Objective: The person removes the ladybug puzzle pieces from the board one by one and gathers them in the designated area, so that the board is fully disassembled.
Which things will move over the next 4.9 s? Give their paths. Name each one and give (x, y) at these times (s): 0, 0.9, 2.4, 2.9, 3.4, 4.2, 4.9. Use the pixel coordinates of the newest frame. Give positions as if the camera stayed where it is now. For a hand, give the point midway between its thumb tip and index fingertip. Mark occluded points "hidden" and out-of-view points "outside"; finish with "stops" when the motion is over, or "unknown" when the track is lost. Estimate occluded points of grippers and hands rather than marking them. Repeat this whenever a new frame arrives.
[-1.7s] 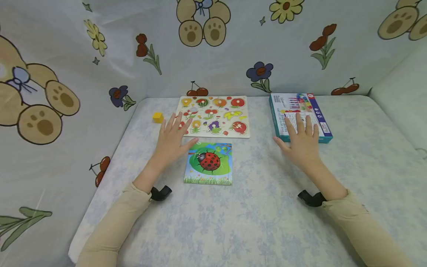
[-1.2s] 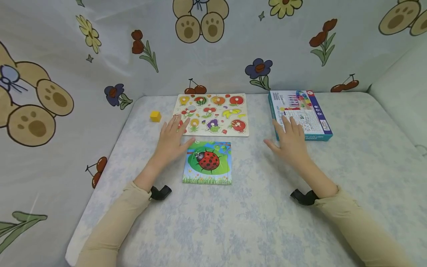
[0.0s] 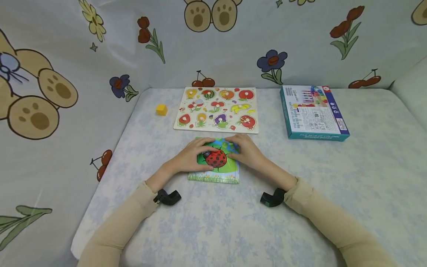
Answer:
blue and green corner puzzle piece: (232, 146) (243, 143) (296, 149) stops
blue, green and red edge puzzle piece: (218, 145) (218, 145) (218, 145) (217, 144) (217, 144) (217, 144) (240, 142)
left hand: (219, 160) (224, 165) (212, 149) stops
right hand: (229, 148) (248, 141) (233, 150) (222, 149) (225, 145) (225, 144) (252, 140)

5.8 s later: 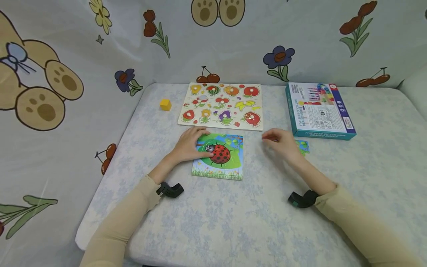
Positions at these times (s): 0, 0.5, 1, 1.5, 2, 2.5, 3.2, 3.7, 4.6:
green corner puzzle piece with antennae: hidden (206, 140) (207, 141) (222, 138) (256, 139) stops
left hand: (214, 144) (214, 143) (213, 143) (214, 143) (213, 143) (219, 151) (225, 167) (225, 167) (227, 175)
right hand: (266, 139) (215, 142) (212, 138) (231, 134) (261, 137) (243, 148) (235, 157) (234, 156) (237, 151)

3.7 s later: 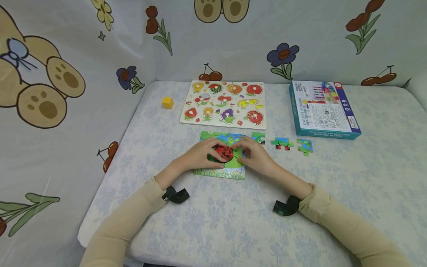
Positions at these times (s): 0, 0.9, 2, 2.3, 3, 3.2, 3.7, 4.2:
red and light green edge puzzle piece: (235, 154) (234, 154) (308, 164) stops
red black-spotted puzzle piece: (223, 154) (223, 154) (223, 154) (223, 154) (221, 152) (222, 152) (254, 152) (284, 163)
left hand: (228, 166) (229, 174) (217, 154) stops
right hand: (236, 155) (240, 151) (315, 154) (272, 149) (225, 150) (226, 148) (260, 149) (289, 157)

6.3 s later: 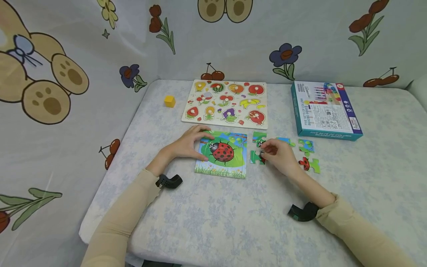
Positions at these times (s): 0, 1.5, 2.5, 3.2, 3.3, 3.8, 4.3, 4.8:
light green grassy corner puzzle piece: (238, 170) (290, 181) (312, 189) stops
grassy edge puzzle piece with ladybug legs: (221, 170) (221, 170) (221, 169) (239, 166) (251, 171) (283, 186) (288, 183) (288, 183)
left hand: (214, 150) (219, 152) (217, 152) (217, 152) (217, 152) (217, 151) (216, 141) (216, 142)
right hand: (264, 152) (297, 176) (226, 167) (245, 164) (256, 167) (284, 177) (221, 168) (208, 158)

